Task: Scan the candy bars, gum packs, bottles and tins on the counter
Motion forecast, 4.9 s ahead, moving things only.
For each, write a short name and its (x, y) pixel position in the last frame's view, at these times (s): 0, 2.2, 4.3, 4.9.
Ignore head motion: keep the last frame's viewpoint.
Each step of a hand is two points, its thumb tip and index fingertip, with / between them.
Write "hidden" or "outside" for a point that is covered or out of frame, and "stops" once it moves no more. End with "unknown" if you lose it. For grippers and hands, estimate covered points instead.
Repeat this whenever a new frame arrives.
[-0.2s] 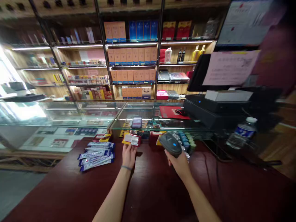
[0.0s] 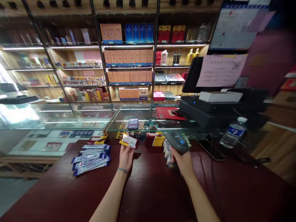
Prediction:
gray handheld barcode scanner: (177, 142) hidden (150, 154) (149, 157)
red and yellow gum pack: (99, 139) (101, 142) (122, 142) (122, 141)
left hand: (130, 145)/(127, 141) (111, 146)/(114, 140) (122, 146)/(120, 144) (122, 146)/(120, 144)

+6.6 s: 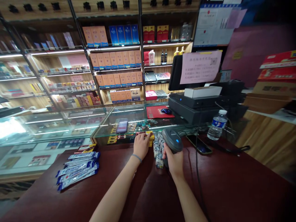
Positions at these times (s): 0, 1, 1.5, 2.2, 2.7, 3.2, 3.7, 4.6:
gray handheld barcode scanner: (172, 140) (142, 155) (143, 154) (145, 153) (144, 153) (142, 155) (139, 158) (162, 143)
blue and white candy bar: hidden hidden (86, 156) (78, 156) (110, 152) (122, 149) (119, 150) (140, 152)
left hand: (150, 141)/(150, 135) (82, 157)/(85, 151) (80, 163)/(86, 155) (77, 159)/(80, 156) (107, 151)/(107, 151) (120, 152)/(121, 148) (117, 152)/(118, 146) (139, 161)/(142, 154)
right hand: (164, 142)/(166, 149) (136, 161)/(142, 166) (136, 161)/(142, 170) (139, 160)/(143, 169) (138, 159)/(143, 163) unknown

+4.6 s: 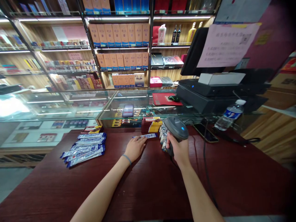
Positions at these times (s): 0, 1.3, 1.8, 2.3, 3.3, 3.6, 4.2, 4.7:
gray handheld barcode scanner: (176, 128) (150, 141) hidden hidden (149, 140) (158, 136) (176, 128) (178, 128)
blue and white candy bar: hidden (91, 143) (83, 132) (114, 128) (124, 140) (123, 138) (144, 136) (147, 135)
left hand: (145, 145)/(148, 138) (88, 148)/(91, 146) (88, 131)/(89, 126) (105, 129)/(104, 128) (117, 131)/(117, 133) (125, 133)/(122, 128) (148, 139)/(152, 136) (151, 139)/(154, 137)
right hand: (167, 132)/(169, 140) (146, 148)/(147, 141) unknown

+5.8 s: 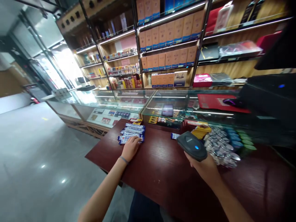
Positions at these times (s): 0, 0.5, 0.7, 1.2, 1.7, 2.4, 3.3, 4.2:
gray handheld barcode scanner: hidden (182, 149) (185, 149) (193, 146) (188, 146) (206, 142) (240, 142) (238, 142)
blue and white candy bar: (130, 141) (134, 142) (138, 137) (159, 130) (165, 131) (166, 131) (193, 139) (196, 142)
left hand: (139, 143)/(143, 140) (134, 143)/(138, 140) (138, 139)/(141, 136) (159, 128)/(158, 124) (165, 135)/(165, 128) (166, 134)/(165, 130) (187, 144)/(191, 142) (186, 146)/(192, 144)

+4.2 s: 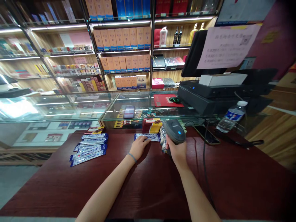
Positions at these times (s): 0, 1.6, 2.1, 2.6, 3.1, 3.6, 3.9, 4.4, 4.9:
gray handheld barcode scanner: (174, 131) (146, 144) (149, 141) (152, 138) (144, 147) (159, 136) (170, 132) (174, 131) (174, 132)
blue and white candy bar: (148, 139) (129, 143) (129, 143) (129, 143) (129, 143) (129, 143) (129, 143) hidden hidden
blue and white candy bar: (89, 158) (95, 157) (121, 136) (120, 132) (118, 132) (120, 133) (133, 145) (148, 140) (147, 141)
left hand: (147, 143)/(151, 140) (94, 158)/(97, 156) (121, 134)/(122, 135) (122, 134)/(120, 134) (119, 134)/(118, 133) (120, 133)/(119, 135) (136, 138)/(138, 135) (149, 142)/(151, 141) (151, 147)/(154, 140)
right hand: (165, 134)/(168, 138) (140, 152)/(144, 152) unknown

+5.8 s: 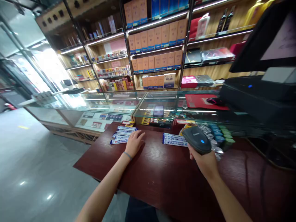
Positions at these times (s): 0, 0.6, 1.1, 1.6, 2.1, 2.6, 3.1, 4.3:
gray handheld barcode scanner: (197, 139) (179, 147) (182, 144) (187, 143) (178, 145) (176, 148) hidden (221, 140)
blue and white candy bar: (120, 141) (120, 141) (126, 140) (145, 128) (152, 130) (150, 129) (156, 133) (178, 136)
left hand: (142, 140)/(146, 134) (123, 144)/(125, 140) (127, 142)/(128, 140) (145, 129)/(146, 128) (151, 133)/(152, 129) (149, 132)/(150, 129) (157, 135)/(157, 131) (175, 143)/(182, 141)
right hand: (188, 144)/(191, 148) (174, 153)/(177, 146) (176, 150)/(178, 144) (179, 147)/(182, 143) (179, 153)/(181, 140) (177, 156)/(176, 144) unknown

